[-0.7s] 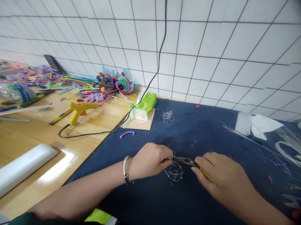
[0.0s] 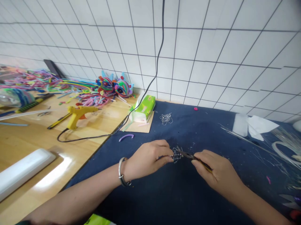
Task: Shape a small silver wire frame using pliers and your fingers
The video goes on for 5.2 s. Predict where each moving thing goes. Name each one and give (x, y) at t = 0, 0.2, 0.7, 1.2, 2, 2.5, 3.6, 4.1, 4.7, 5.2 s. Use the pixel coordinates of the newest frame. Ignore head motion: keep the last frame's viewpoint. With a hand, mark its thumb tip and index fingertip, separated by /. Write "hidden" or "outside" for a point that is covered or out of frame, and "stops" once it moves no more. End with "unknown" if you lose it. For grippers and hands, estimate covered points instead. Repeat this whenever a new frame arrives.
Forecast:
small silver wire frame with ring and loops: (175, 155) (176, 161) (174, 163) (171, 169) (169, 172) (169, 176) (169, 174) (173, 168) (171, 174) (169, 175)
needle-nose pliers with yellow and black handles: (192, 157) (193, 156) (193, 157) (192, 161) (193, 161) (191, 164) (190, 165) (191, 160) (191, 163) (190, 163)
left hand: (172, 158)/(175, 159) (173, 157)/(176, 158) (172, 155)/(173, 156) (169, 159)/(171, 161) (168, 161)/(171, 163) (169, 164)/(171, 166) (170, 163)/(170, 164) (171, 162)/(175, 150) (173, 164)/(174, 159) (172, 165)/(173, 161)
right hand: (196, 162)/(194, 160) (197, 161)/(195, 160) (197, 162)/(194, 160) (195, 165)/(192, 162) (197, 166)/(194, 162) (194, 169)/(191, 163) (192, 167)/(189, 163) (193, 166)/(190, 161) (192, 167)/(189, 164) (192, 168)/(188, 165)

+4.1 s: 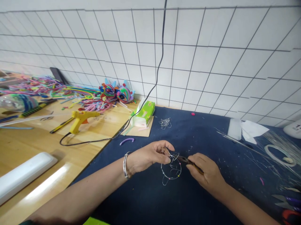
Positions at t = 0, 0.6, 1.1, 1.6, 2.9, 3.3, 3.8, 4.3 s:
small silver wire frame with ring and loops: (171, 167) (169, 173) (168, 175) (172, 169) (174, 169) (174, 169) (171, 163) (171, 164)
left hand: (170, 162)/(174, 151) (172, 163)/(172, 159) (171, 165)/(171, 162) (172, 164)/(172, 160) (174, 160)/(175, 159) (174, 158)/(175, 159) (172, 156)/(172, 159) (172, 158)/(171, 161)

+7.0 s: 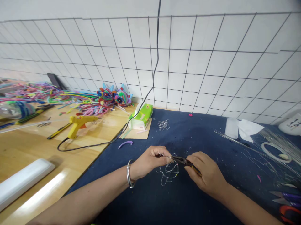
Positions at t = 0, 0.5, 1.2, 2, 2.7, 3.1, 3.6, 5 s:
small silver wire frame with ring and loops: (169, 169) (169, 169) (169, 162) (170, 165) (169, 159) (169, 159) (169, 158) (169, 170)
left hand: (172, 160)/(172, 162) (171, 159)/(172, 162) (166, 157)/(170, 160) (169, 158)/(171, 162) (166, 159)/(170, 161) (165, 159)/(170, 161) (165, 158)/(169, 161) (171, 161)/(169, 164)

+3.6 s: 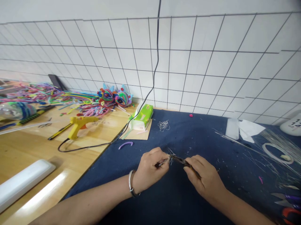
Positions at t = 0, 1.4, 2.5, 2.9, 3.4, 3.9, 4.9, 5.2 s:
small silver wire frame with ring and loops: (170, 159) (170, 171) (169, 168) (169, 162) (168, 160) (168, 160) (172, 167) (174, 165)
left hand: (165, 160)/(169, 162) (171, 163)/(170, 166) (168, 162)/(167, 166) (167, 161)/(168, 167) (165, 160)/(168, 165) (165, 161)/(167, 166) (172, 156)/(172, 159) (171, 156)/(174, 160)

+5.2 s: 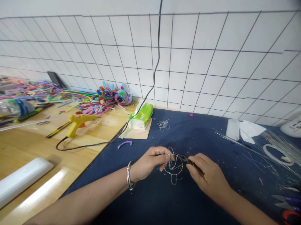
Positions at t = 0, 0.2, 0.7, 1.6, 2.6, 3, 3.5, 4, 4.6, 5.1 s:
right hand: (191, 166)/(188, 163) (192, 163)/(189, 164) (192, 166)/(190, 170) (192, 164)/(189, 164) (191, 164)/(189, 165) (191, 164)/(189, 165) (191, 164)/(188, 162) stops

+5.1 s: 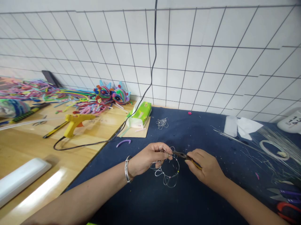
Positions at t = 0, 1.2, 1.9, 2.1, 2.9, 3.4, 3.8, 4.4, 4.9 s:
small silver wire frame with ring and loops: (169, 167) (165, 167) (165, 167) (165, 167) (165, 166) (163, 164) (164, 165) stops
left hand: (169, 157)/(171, 154) (168, 149)/(166, 153) (168, 149)/(166, 154) (168, 148)/(168, 154) (168, 151)/(168, 155) (166, 150)/(167, 153) (166, 152)/(168, 153) (166, 155)/(169, 157) (166, 157)/(169, 159)
right hand: (189, 161)/(186, 157) (187, 165)/(184, 162) (185, 165)/(184, 167) (185, 164)/(184, 167) (185, 165)/(183, 166) (186, 163)/(184, 162) stops

